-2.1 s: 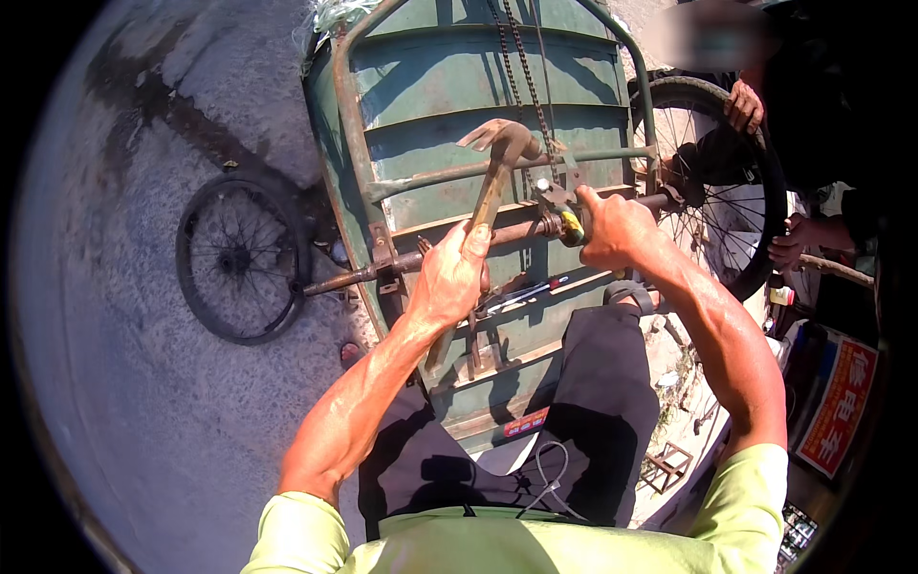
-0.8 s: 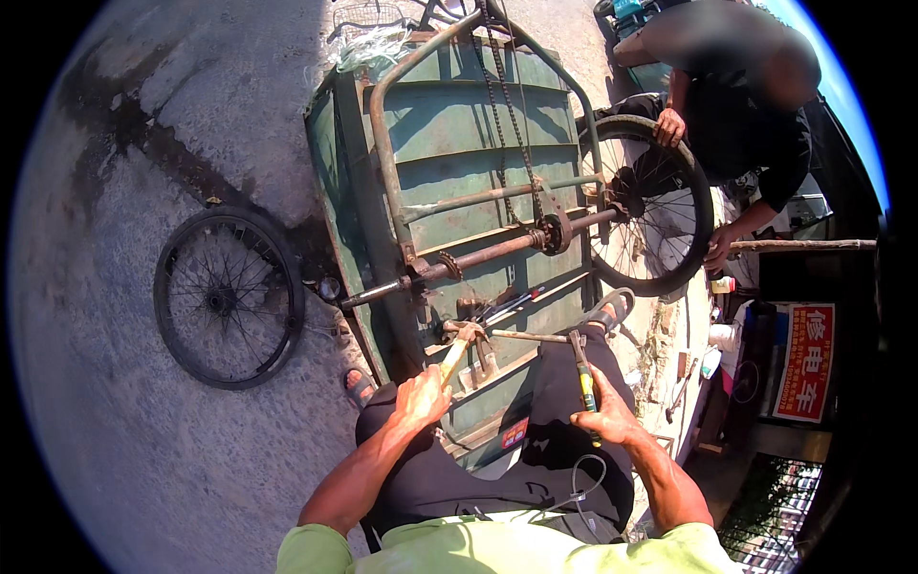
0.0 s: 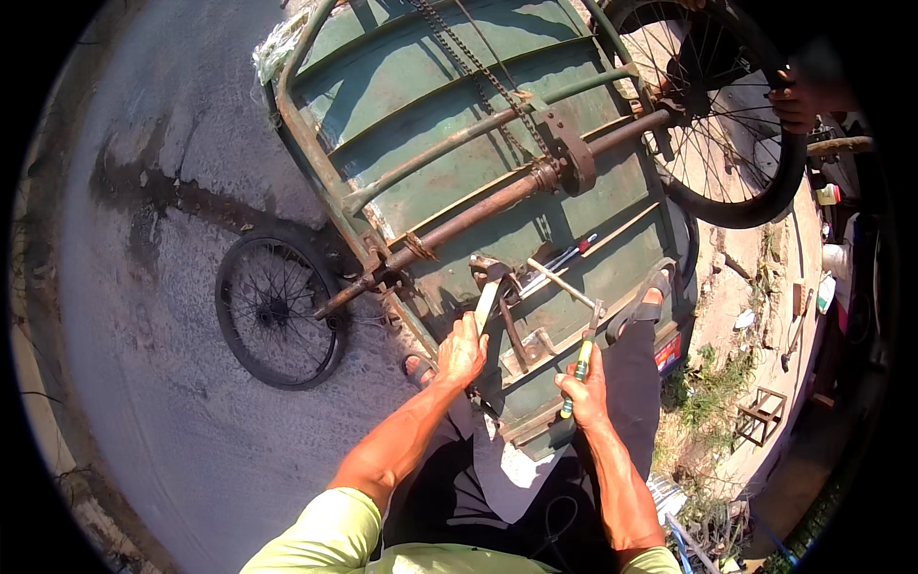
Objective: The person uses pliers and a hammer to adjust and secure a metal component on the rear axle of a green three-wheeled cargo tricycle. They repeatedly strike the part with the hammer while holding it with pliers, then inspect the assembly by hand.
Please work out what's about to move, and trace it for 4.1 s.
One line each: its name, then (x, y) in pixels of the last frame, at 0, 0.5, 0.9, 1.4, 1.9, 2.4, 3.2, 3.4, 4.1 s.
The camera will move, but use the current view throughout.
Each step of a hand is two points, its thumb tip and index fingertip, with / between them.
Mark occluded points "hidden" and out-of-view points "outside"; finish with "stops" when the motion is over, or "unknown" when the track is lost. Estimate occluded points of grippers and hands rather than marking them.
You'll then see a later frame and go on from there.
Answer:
pliers with yellow-green handles: (584, 356) (591, 329) (601, 324) (600, 317) (598, 317) (601, 319) stops
metal punch rod: (564, 284) (569, 271) (580, 272) stops
left hand: (485, 339)/(469, 315) (528, 232)/(491, 197) (538, 206)/(507, 174) (529, 203)/(511, 189) (537, 209)/(512, 190) (525, 203)/(507, 192) (534, 205)/(526, 199) (533, 210)/(523, 203) (525, 207)/(511, 195)
right hand: (557, 379)/(584, 338) (573, 355)/(585, 318) (583, 349)/(596, 312) (584, 344)/(597, 306) (581, 343)/(594, 308) (586, 345)/(599, 310) (589, 345)/(603, 308) stops

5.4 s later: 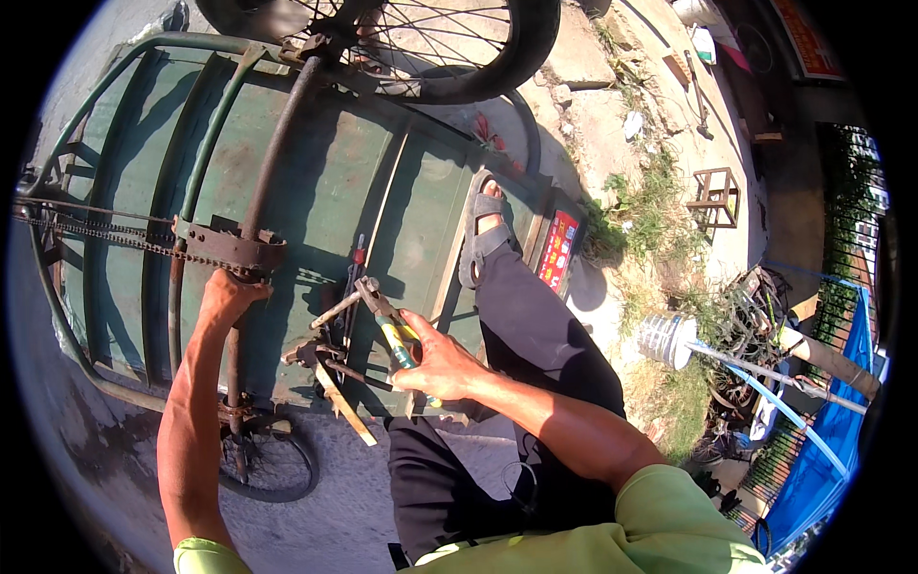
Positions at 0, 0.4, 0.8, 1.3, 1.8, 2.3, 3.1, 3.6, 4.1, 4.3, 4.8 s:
pliers with yellow-green handles: (393, 330) (395, 330) (396, 328) (410, 329) (412, 335) (419, 334) (412, 339) stops
metal punch rod: (339, 307) (341, 309) (343, 307) (344, 309) (347, 317) (351, 316) (347, 323) stops
right hand: (401, 382)/(408, 314) (406, 381)/(410, 316) (409, 384)/(411, 319) (411, 378)/(415, 310) (415, 382)/(417, 316) (422, 384)/(419, 318) (414, 383)/(415, 319) stops

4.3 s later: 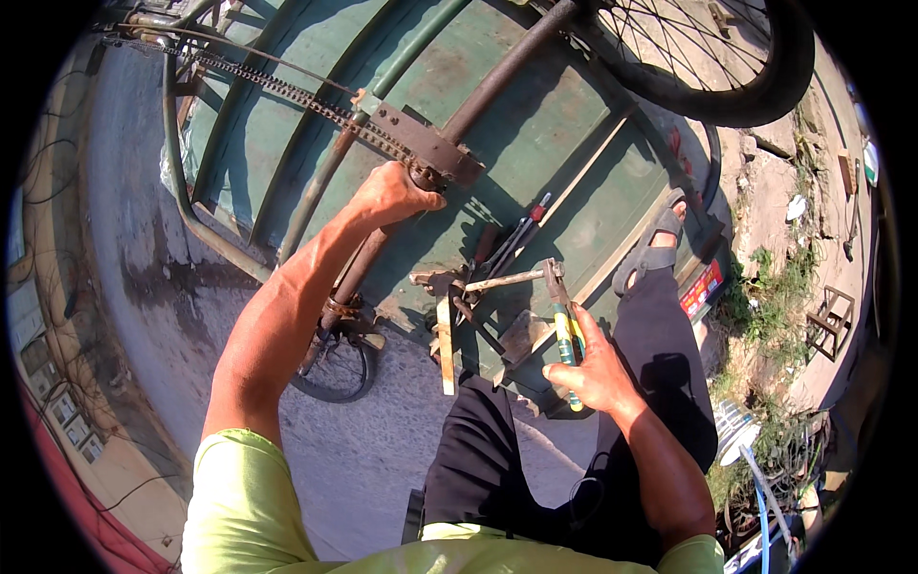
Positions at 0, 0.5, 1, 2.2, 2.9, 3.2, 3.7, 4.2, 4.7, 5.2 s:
claw hammer with wooden handle: (445, 327) (445, 327) (445, 327) (452, 332) (420, 357) (402, 372) (366, 369) (297, 324) (281, 323) (308, 364)
pliers with yellow-green handles: (564, 323) (566, 322) (572, 324) (548, 327) (506, 227) (458, 213) (450, 217) (440, 222) (440, 213) (456, 209)
metal punch rod: (509, 278) (509, 275) (512, 279) (490, 288) (435, 179) (399, 176) (402, 184) (390, 185) (394, 180) (401, 176)
left hand: (439, 205)/(419, 191) (436, 205)/(419, 200) (438, 204)/(437, 194) (466, 320)/(449, 308) (440, 362)/(430, 352) (423, 374)/(413, 372) (384, 355)/(390, 349) (297, 285)/(339, 278) (286, 298)/(331, 280) (314, 345)/(351, 321)
right hand: (548, 373)/(573, 308) (549, 371)/(573, 307) (555, 373)/(574, 307) (531, 370)/(557, 302) (501, 281)/(507, 195) (481, 263)/(459, 175) (486, 270)/(450, 177) (476, 270)/(438, 176) (473, 264)/(442, 169) (488, 265)/(457, 167)

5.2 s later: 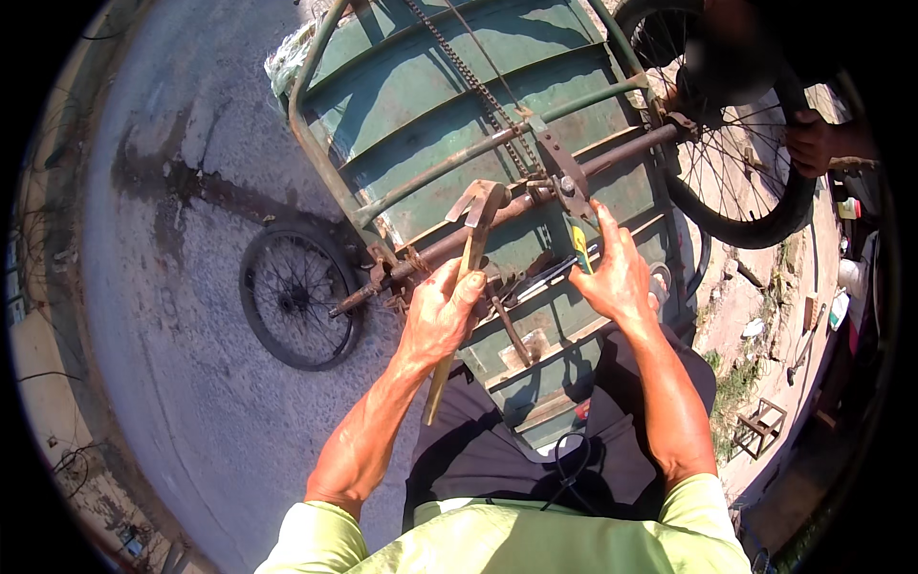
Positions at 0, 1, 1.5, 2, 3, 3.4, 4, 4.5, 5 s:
claw hammer with wooden handle: (462, 284) (492, 252) (468, 237) (462, 257) (462, 256) (466, 251) (457, 252) (454, 256) (463, 259)
pliers with yellow-green handles: (579, 224) (571, 221) (553, 204) (548, 202) (545, 198) (545, 194) (545, 197) (553, 210) (556, 217)
metal punch rod: (551, 185) (534, 177) (525, 174) hidden hidden hidden hidden (522, 179) hidden
left hand: (480, 269)/(482, 269) (506, 244)/(508, 232) (477, 225)/(491, 229) (466, 211)/(487, 235) (466, 215)/(491, 223) (464, 209)/(492, 220) (460, 211)/(490, 220) (448, 225)/(488, 228) (465, 244)/(491, 236)
right hand: (581, 269)/(596, 199) (585, 257)/(576, 183) (583, 244)/(569, 174) (580, 236)/(564, 167) (581, 237)/(564, 167) (581, 234)/(565, 164) (582, 238)/(566, 167) (568, 258)/(566, 176) (573, 262)/(569, 183)

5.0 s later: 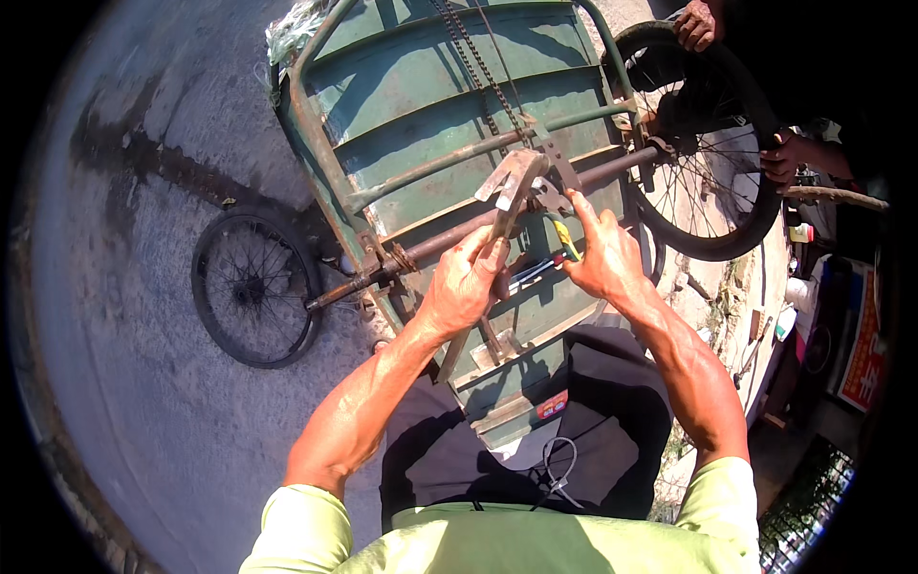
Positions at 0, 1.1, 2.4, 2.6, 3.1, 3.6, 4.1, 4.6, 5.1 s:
claw hammer with wooden handle: (492, 251) (514, 241) (468, 237) (468, 215) (468, 239) (488, 304) (469, 308) stops
pliers with yellow-green handles: (561, 222) (567, 228) (547, 194) (549, 194) (548, 197) (613, 277) (599, 320) (612, 312) (607, 309)
metal punch rod: hidden hidden hidden (524, 170) (551, 196) (575, 220) (574, 274) (591, 261) (584, 261)
left hand: (505, 235)/(513, 232) (529, 239)/(532, 234) (482, 185)/(498, 205) (475, 176)/(495, 192) (471, 183)/(494, 204) (499, 314)/(480, 305) (508, 271)/(487, 236) (535, 226)/(505, 193) (530, 223)/(506, 196)
right hand: (571, 265)/(577, 192) (575, 266)/(579, 197) (582, 228)/(566, 167) (582, 228)/(568, 172) (582, 230)/(564, 167) (586, 306)/(614, 260) (578, 342)/(605, 304) (593, 331)/(615, 299) (591, 331)/(612, 298)

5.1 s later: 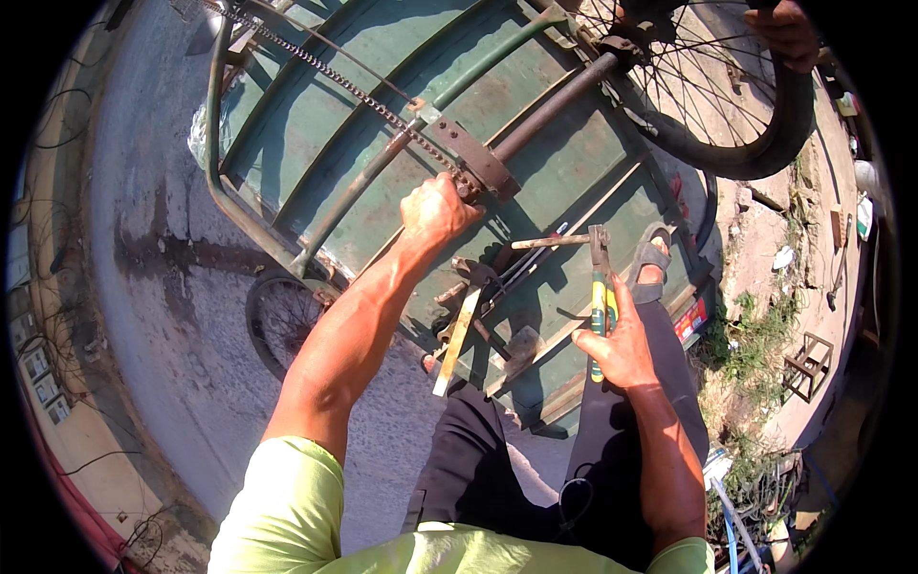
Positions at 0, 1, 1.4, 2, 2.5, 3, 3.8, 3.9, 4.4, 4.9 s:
left hand: (481, 214)/(447, 193) (476, 213)/(449, 193) (472, 214)/(451, 202) (479, 215)/(450, 193) (470, 214)/(449, 195) (467, 214)/(454, 202) (484, 216)/(446, 191) (481, 215)/(442, 191) (473, 214)/(446, 196) (469, 214)/(468, 200)

